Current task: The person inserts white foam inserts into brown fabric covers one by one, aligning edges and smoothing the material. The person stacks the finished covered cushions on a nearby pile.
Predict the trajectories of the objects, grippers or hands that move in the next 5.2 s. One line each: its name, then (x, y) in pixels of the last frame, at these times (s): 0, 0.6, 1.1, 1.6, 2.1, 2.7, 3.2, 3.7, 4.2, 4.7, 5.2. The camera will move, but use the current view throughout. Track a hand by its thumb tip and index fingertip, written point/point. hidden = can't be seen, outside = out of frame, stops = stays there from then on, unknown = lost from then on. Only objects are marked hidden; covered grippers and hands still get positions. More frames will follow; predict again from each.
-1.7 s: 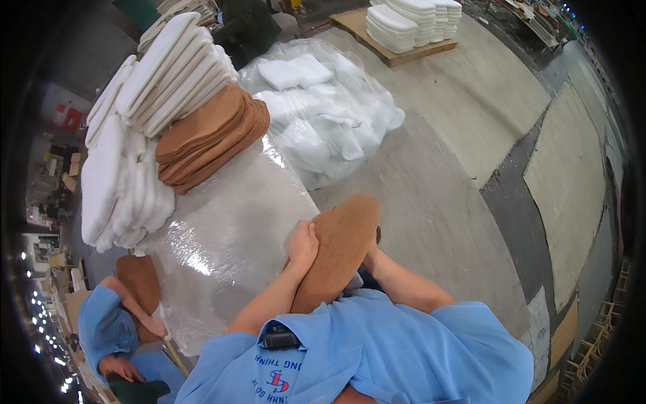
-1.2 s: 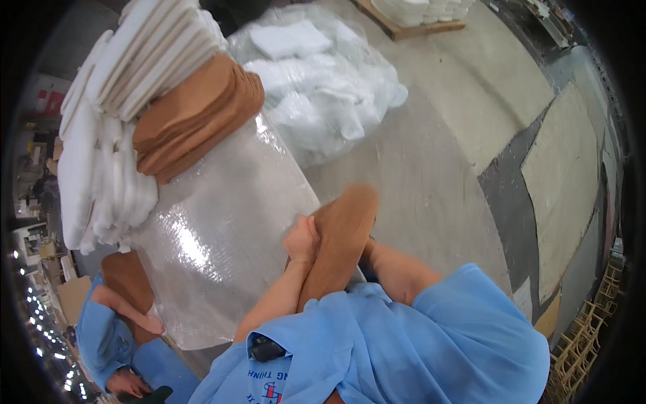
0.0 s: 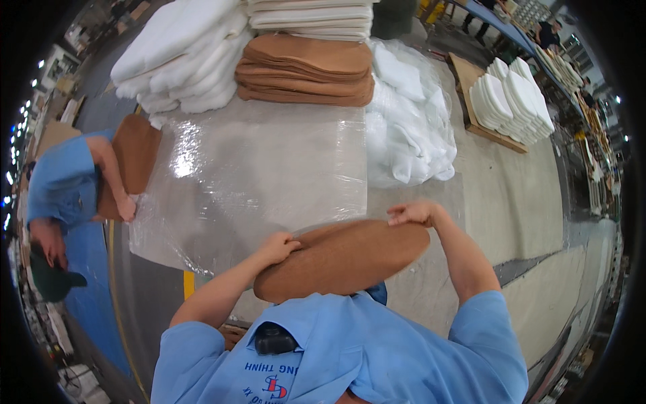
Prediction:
brown fabric cover with white foam insert: (341, 259) (345, 282) (336, 272) (340, 287) (313, 217) (335, 264) (340, 275) (335, 269) (333, 268) (329, 274) (315, 265)
left hand: (301, 244)/(292, 247) (284, 254)/(279, 257) (274, 278)/(260, 272) (289, 275)/(278, 290) (272, 218)/(269, 206) (326, 298)/(312, 265) (339, 302)/(334, 270) (302, 244)/(298, 253) (303, 249)/(297, 257) (280, 328)/(285, 319) (248, 314)/(261, 303)
right hand: (385, 220)/(386, 216) (376, 238)/(382, 240) (402, 236)/(406, 237) (386, 242)/(395, 248) (383, 219)/(371, 227) (421, 194)/(399, 188) (352, 227)/(358, 227) (347, 208)/(343, 213) (342, 212)/(343, 219) (390, 252)/(383, 252) (388, 211)/(376, 219)

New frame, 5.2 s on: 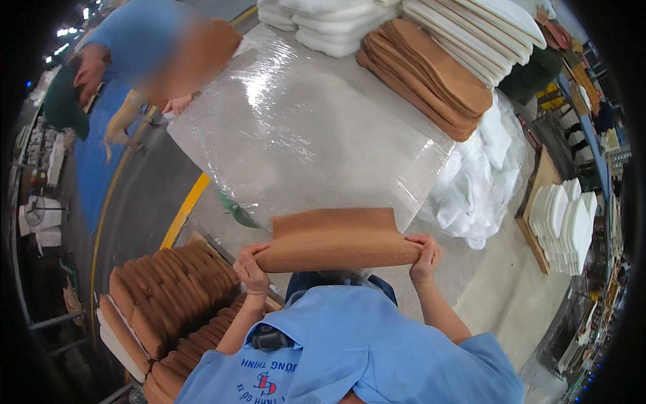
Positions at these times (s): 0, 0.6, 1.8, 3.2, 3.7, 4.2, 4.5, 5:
brown fabric cover with white foam insert: (336, 244) (334, 252) (337, 206) (354, 210) (320, 198) (319, 195) (322, 191) (333, 195)
left hand: (245, 250)/(263, 247) (274, 250)/(278, 249) (240, 142)/(253, 136) (354, 120)/(362, 109) (322, 118)/(333, 94) (323, 113)/(330, 101) (330, 105)/(334, 102) (325, 117)/(326, 115)
right hand: (428, 239)/(411, 239) (404, 246)/(406, 239) (447, 205)/(428, 190) (371, 158)/(364, 145) (340, 130)/(344, 116) (343, 120)/(342, 116) (339, 114)/(340, 118) (325, 129)/(333, 130)

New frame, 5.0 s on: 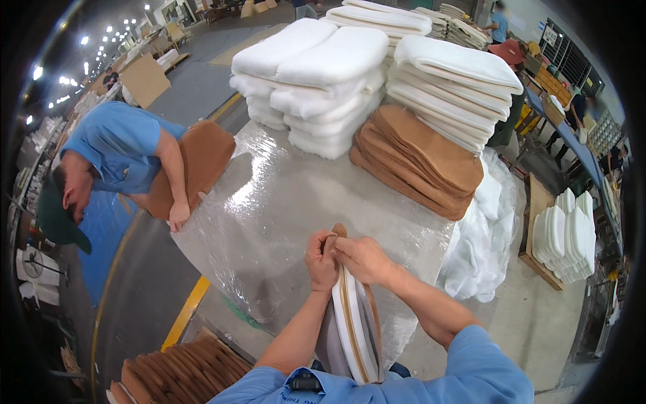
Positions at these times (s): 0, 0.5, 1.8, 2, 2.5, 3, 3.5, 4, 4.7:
brown fabric cover with white foam insert: (349, 313) (343, 309) (341, 301) (340, 303) (355, 301) (394, 301) (387, 307) (418, 303) (408, 295)
left hand: (332, 237)/(333, 235) (323, 240)/(325, 238) (322, 190)/(334, 185) (325, 192)/(333, 188) (334, 300)/(343, 299) (305, 323)/(326, 321) (306, 262)/(316, 257) (409, 184)/(411, 196) (435, 202)/(427, 208)
right hand: (335, 254)/(342, 252) (345, 230)/(343, 244) (331, 191)/(336, 184) (316, 195)/(322, 182) (374, 204)/(366, 215) (483, 262)/(463, 266) (454, 326)/(440, 322) (418, 368)/(427, 355) (387, 339)/(413, 325)

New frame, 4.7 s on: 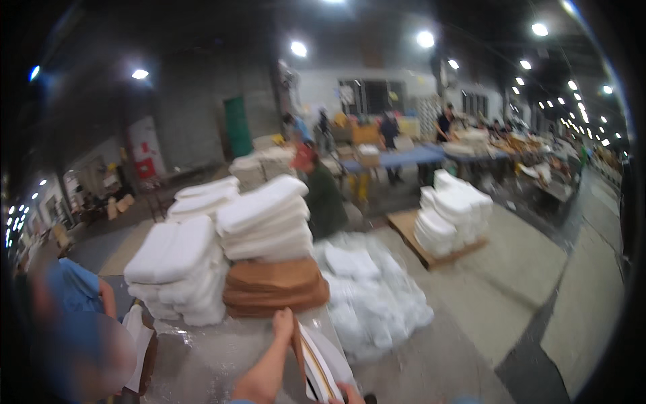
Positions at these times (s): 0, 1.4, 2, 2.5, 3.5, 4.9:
left hand: (288, 305)/(290, 312) (301, 334)/(294, 320) (284, 325)/(286, 324) (282, 326)/(286, 328) (291, 326)/(293, 324) (289, 305)/(292, 301)
right hand: (326, 397)/(339, 378) (296, 319)/(297, 315) (294, 316)/(294, 315) (303, 322)/(298, 317) (312, 293)/(303, 299) (292, 299)/(289, 294)

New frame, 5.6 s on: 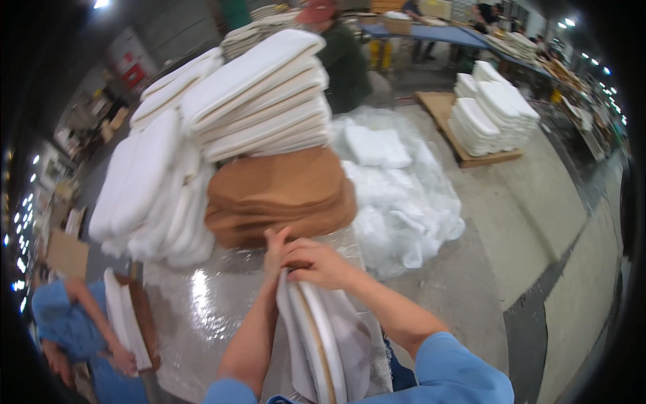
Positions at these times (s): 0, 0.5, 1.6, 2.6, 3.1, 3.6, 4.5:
brown fabric cover with white foam insert: (321, 338) (313, 339) (313, 330) (318, 324) (312, 327) (322, 326) (335, 338)
left hand: (267, 227)/(292, 228) (264, 243)/(297, 248) (274, 226)/(301, 222) (282, 239)/(287, 228) (293, 248)/(294, 241) (284, 239)/(282, 237) (321, 279)/(337, 266)
right hand: (292, 278)/(286, 265) (276, 277)/(276, 274) (319, 260)/(307, 263) (294, 228)/(287, 213) (313, 235)/(307, 225) (299, 212)/(290, 200) (301, 293)/(299, 232)

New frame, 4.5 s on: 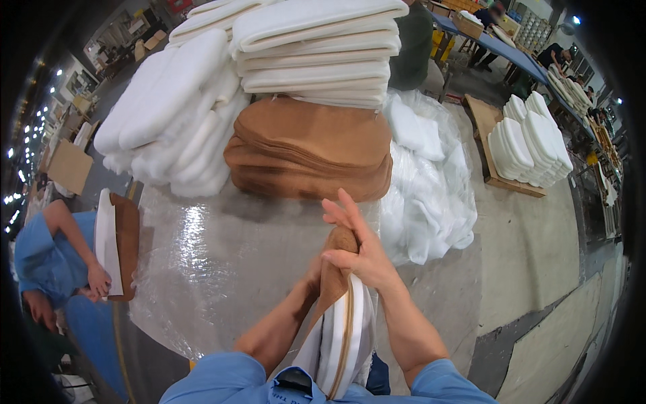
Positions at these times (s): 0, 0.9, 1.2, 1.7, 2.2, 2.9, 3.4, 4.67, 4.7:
brown fabric cover with white foam insert: (339, 315) (335, 298) (337, 299) (328, 305) (341, 336) (327, 358) (295, 374) (272, 329) (273, 333)
left hand: (342, 249)/(360, 240) (314, 207)/(333, 201) (327, 222)/(320, 201) (333, 263)/(311, 210) (344, 383)/(306, 336) (333, 392)/(298, 357) (310, 385)/(277, 359) (206, 302)/(211, 295) (206, 302)/(212, 297)
right hand: (324, 258)/(341, 191) (364, 174)/(340, 167) (334, 184)/(316, 175) (357, 184)/(323, 185) (446, 229)/(355, 219) (399, 284)/(341, 261) (275, 342)/(281, 299) (296, 298)/(297, 289) (305, 306)/(304, 300)

